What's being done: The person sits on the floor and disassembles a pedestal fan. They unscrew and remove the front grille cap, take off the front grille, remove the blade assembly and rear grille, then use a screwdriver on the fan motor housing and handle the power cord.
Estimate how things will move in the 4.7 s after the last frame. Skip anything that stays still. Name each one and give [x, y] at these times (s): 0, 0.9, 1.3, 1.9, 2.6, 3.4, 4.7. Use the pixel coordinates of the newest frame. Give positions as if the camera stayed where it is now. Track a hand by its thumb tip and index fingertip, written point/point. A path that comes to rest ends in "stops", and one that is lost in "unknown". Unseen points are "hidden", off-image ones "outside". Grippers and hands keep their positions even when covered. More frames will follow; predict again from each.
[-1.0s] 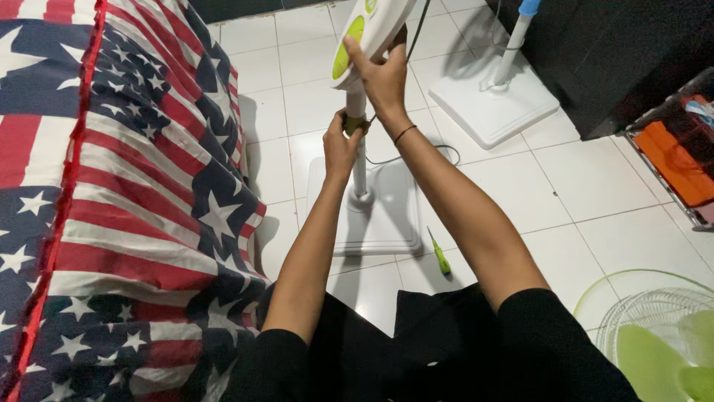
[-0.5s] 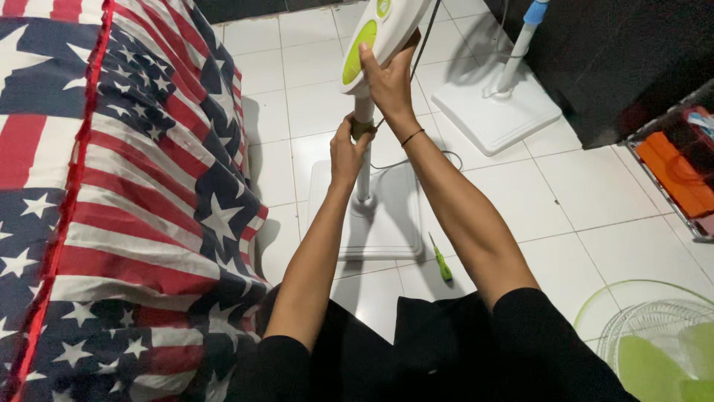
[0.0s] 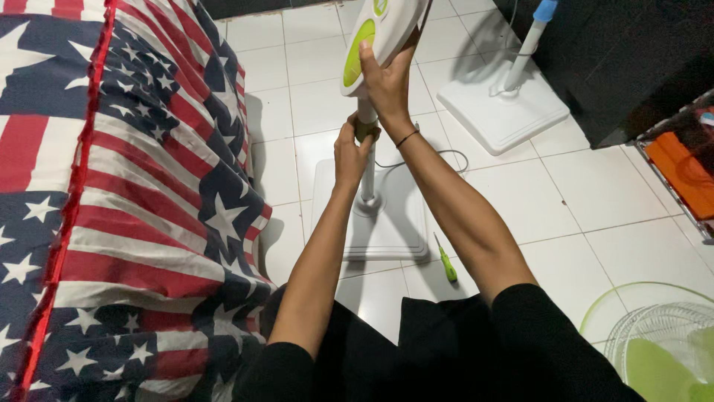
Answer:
white and green fan motor housing: [386, 25] [445, 26] [475, 99] [572, 172] [693, 214] [641, 254] [628, 255]
gray power cord: [453, 151] [453, 151] [453, 151] [453, 151] [506, 182] [589, 221] [586, 227]
left hand: [373, 133]/[361, 112] [373, 137]/[356, 110] [398, 121]/[394, 104] [451, 210]/[445, 185] [483, 173]/[489, 178] [574, 223]/[573, 228] [559, 265]/[554, 250]
right hand: [364, 47]/[404, 16] [426, 53]/[452, 23] [451, 143]/[478, 109] [550, 229]/[558, 182] [656, 266]/[683, 226] [610, 267]/[619, 260] [604, 250]/[607, 255]

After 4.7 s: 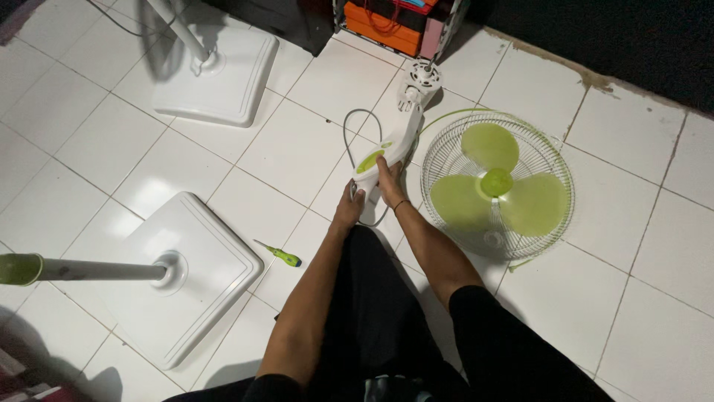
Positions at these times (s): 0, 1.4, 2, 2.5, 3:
white and green fan motor housing: [396, 143] [398, 140] [488, 141] [707, 221] outside
gray power cord: [350, 151] [358, 150] [432, 301] hidden hidden
left hand: [364, 189]/[356, 177] [370, 186]/[362, 184] [334, 182]/[341, 173] [467, 12]/[497, 64] outside
right hand: [379, 153]/[388, 152] [387, 152]/[398, 152] [478, 167]/[484, 148] [683, 270]/[685, 228] outside

